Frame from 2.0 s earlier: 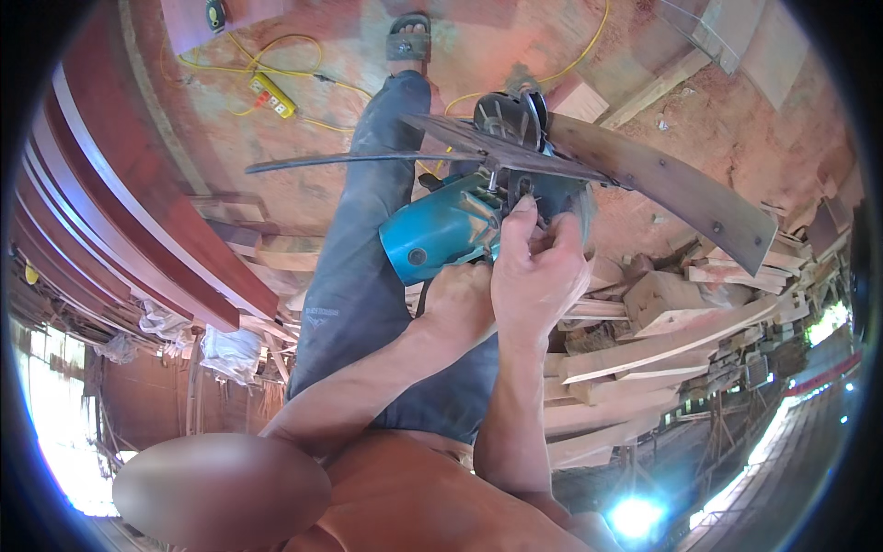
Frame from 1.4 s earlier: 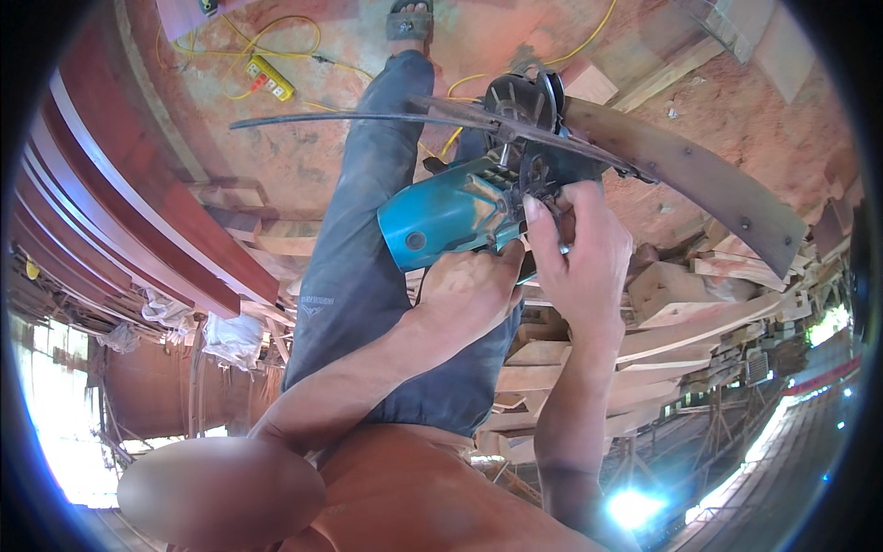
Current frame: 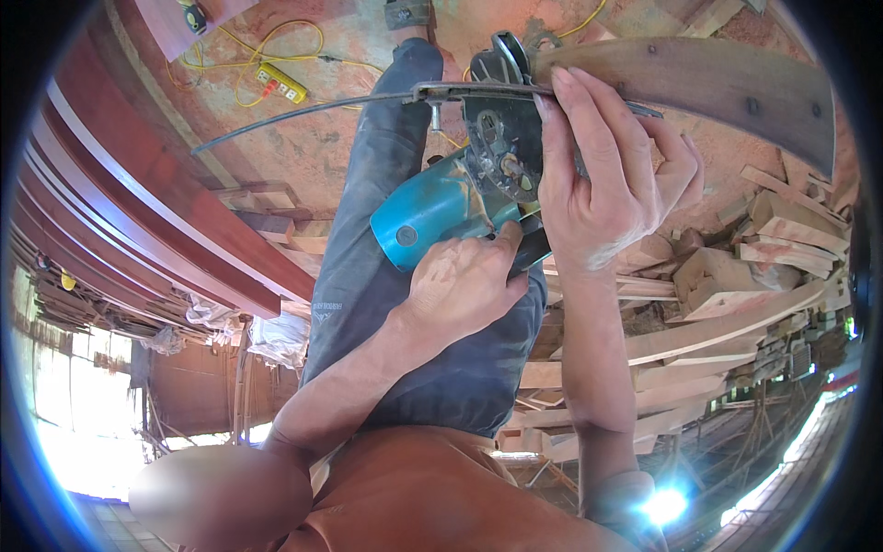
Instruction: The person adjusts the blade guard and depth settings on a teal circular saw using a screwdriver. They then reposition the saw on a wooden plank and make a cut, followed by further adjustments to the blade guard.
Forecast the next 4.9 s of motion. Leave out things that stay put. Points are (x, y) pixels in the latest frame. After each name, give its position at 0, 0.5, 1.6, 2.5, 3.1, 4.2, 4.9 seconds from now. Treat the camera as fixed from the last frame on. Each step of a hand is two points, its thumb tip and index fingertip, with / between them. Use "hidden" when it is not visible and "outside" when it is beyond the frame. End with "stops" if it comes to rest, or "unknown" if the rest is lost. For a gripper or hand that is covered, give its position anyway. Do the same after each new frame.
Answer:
teal circular saw: (490, 168) (487, 170) (482, 172) (485, 166) (489, 168) (506, 168) (508, 176)
left hand: (514, 278)/(499, 246) (514, 275)/(505, 231) (513, 273)/(499, 240) (513, 279)/(503, 243) (502, 278)/(491, 239) (494, 273)/(477, 242) (506, 271)/(490, 241)
right hand: (546, 100)/(561, 80) (509, 83)/(538, 70) (526, 78)/(546, 62) (535, 95)/(559, 70) (542, 173)/(562, 149) (567, 183)/(590, 159) (581, 174)/(590, 152)

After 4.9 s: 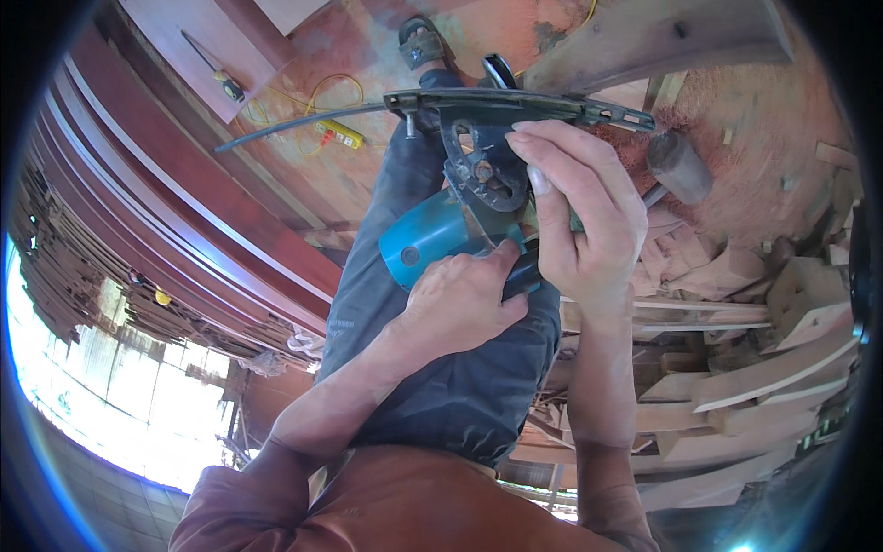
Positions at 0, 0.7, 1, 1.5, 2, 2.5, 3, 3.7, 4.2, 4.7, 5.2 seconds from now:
teal circular saw: (480, 190) (475, 189) (469, 186) (468, 184) (469, 183) (465, 182) (468, 182) (471, 183) (469, 184) (462, 185) (413, 182)
left hand: (517, 297)/(504, 265) (526, 303)/(519, 259) (527, 302)/(520, 258) (527, 305)/(519, 258) (533, 301)/(515, 272) (522, 299)/(514, 266) (526, 305)/(521, 262) (525, 304)/(519, 262) (527, 303)/(518, 268) (529, 299)/(513, 287) (406, 296)/(397, 270)
right hand: (541, 168)/(522, 136) (496, 103)/(486, 74) (485, 99)/(466, 74) (474, 96)/(460, 68) (467, 93)/(464, 68) (463, 89)/(459, 64) (483, 122)/(459, 89) (468, 190)/(465, 146) (473, 189)/(459, 154) (454, 174)/(486, 174) (626, 137)/(614, 117)

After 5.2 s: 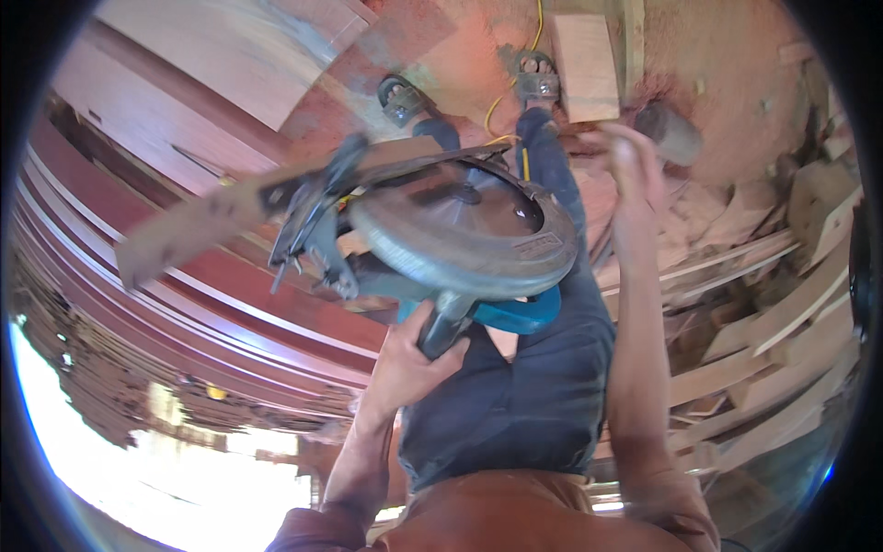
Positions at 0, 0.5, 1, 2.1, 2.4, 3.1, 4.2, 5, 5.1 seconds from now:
teal circular saw: (441, 241) (368, 248) (354, 252) (344, 234) (351, 223) (424, 115) (422, 97) (487, 117) (475, 108)
left hand: (465, 343)/(450, 322) (358, 373)/(339, 364) (323, 376)/(322, 347) (307, 348)/(305, 319) (321, 328)/(302, 329) (385, 78)/(370, 70) (361, 138)/(322, 139) (503, 22)/(490, 8) (499, 20)/(486, 7)
right hand: (613, 143)/(597, 127) (451, 158)/(437, 162) (447, 162)/(442, 159) (440, 159)/(436, 186) (466, 250)/(480, 221) (470, 183)/(486, 155) (457, 146)/(460, 111) (450, 152)/(454, 131) (449, 148)/(453, 129)

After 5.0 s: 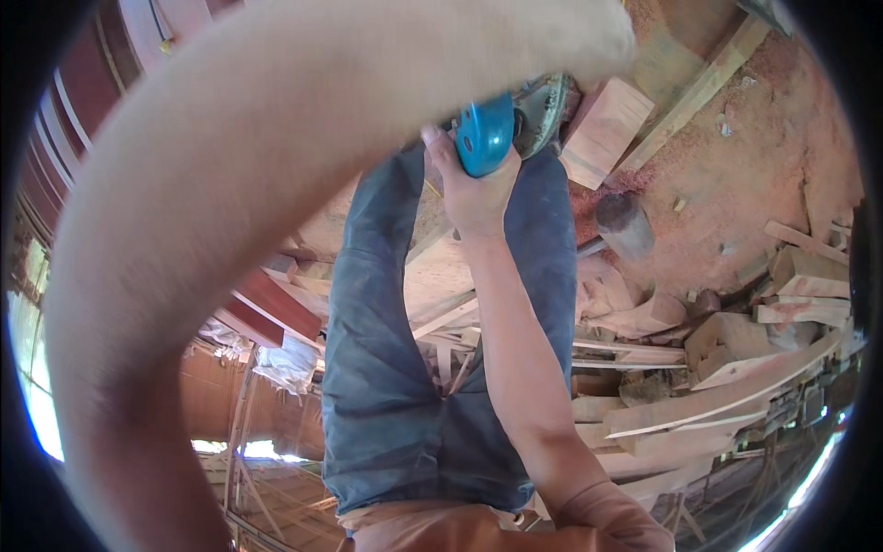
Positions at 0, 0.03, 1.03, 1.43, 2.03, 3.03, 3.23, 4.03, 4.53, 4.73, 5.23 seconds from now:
teal circular saw: (490, 127) (485, 111) (439, 55) (432, 47) (435, 38) (430, 34) (428, 29) (421, 28) (420, 26) (424, 26) (434, 38)
left hand: (578, 50)/(575, 28) (577, 46)/(572, 25) (599, 144)/(600, 125) (334, 58)/(323, 45) (306, 28)/(313, 28) (284, 21)/(294, 13) (288, 18)/(295, 13) (278, 42)/(290, 37) (293, 46)/(298, 38) (303, 37)/(310, 25) (280, 11)/(306, 10)
right hand: (425, 141)/(444, 120) (427, 136)/(444, 117) (436, 163)/(448, 149) (437, 154)/(453, 132) (441, 127)/(460, 93) (433, 118)/(453, 77) (434, 118)/(456, 75) (417, 128)/(429, 103) (418, 133)/(428, 105) (429, 130)/(443, 99) (436, 115)/(457, 78)

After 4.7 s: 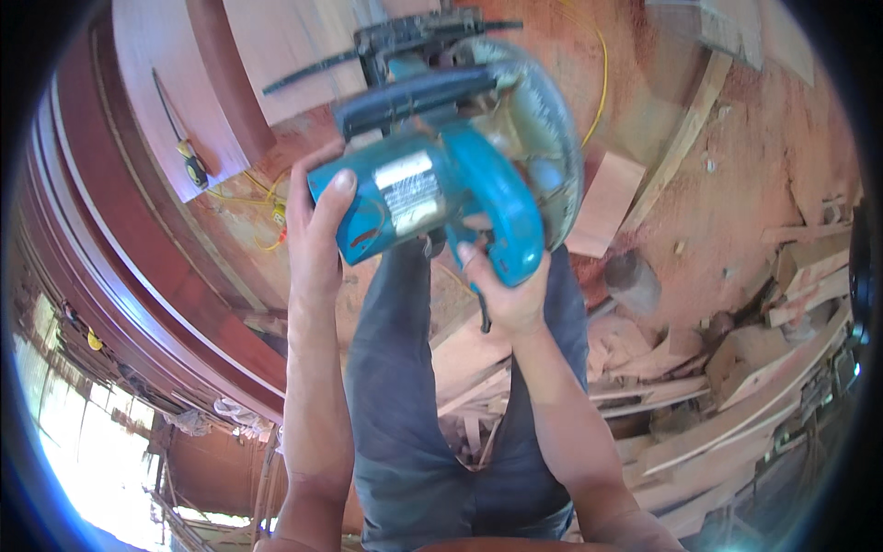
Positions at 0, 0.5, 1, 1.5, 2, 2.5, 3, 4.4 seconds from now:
teal circular saw: (453, 159) (465, 175) (463, 179) (467, 160) (475, 149) (469, 147) (457, 154) (439, 186)
yellow and black screwdriver: (185, 146) (185, 146) (185, 146) (185, 146) (185, 146) (185, 146) (185, 146) (445, 199)
left hand: (342, 172)/(337, 147) (316, 144)/(333, 134) (347, 176)/(345, 161) (429, 226)/(389, 179) (438, 224)/(404, 177) (431, 215)/(401, 164) (425, 213)/(397, 162) (375, 170)/(377, 147)
right hand: (463, 250)/(471, 220) (469, 240)/(484, 203) (467, 247)/(478, 215) (490, 236)/(503, 217) (494, 216)/(509, 204) (492, 211)/(512, 191) (482, 199)/(504, 178) (428, 269)/(439, 224)

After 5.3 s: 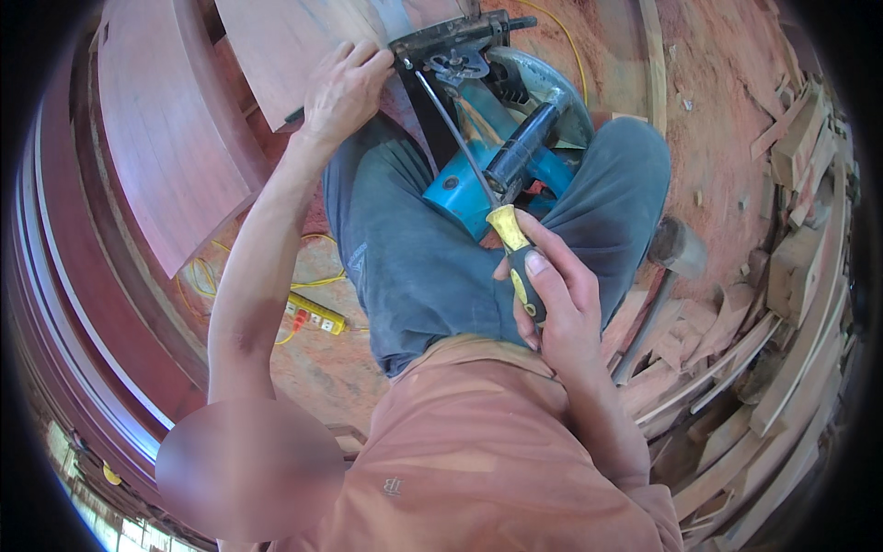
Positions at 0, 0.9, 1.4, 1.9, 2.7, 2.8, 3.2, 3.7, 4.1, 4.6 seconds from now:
yellow and black screwdriver: (501, 215) (487, 215) (499, 231) (503, 249) (508, 193) (507, 189) (525, 182) (657, 67) hidden hidden
left hand: (388, 71)/(386, 64) (387, 69)/(383, 57) (386, 76)/(381, 60) (384, 77)/(378, 62) (387, 67)/(384, 52) (386, 67)/(384, 54) (389, 65)/(385, 53) (382, 67)/(375, 55) (373, 69)/(367, 57) (371, 70)/(364, 58)
right hand: (533, 258)/(514, 217) (526, 247)/(498, 213) (516, 252)/(503, 217) (512, 292)/(505, 216) (523, 249)/(510, 186) (523, 250)/(505, 187) (543, 248)/(520, 187) (632, 77)/(634, 39) outside (539, 2)/outside

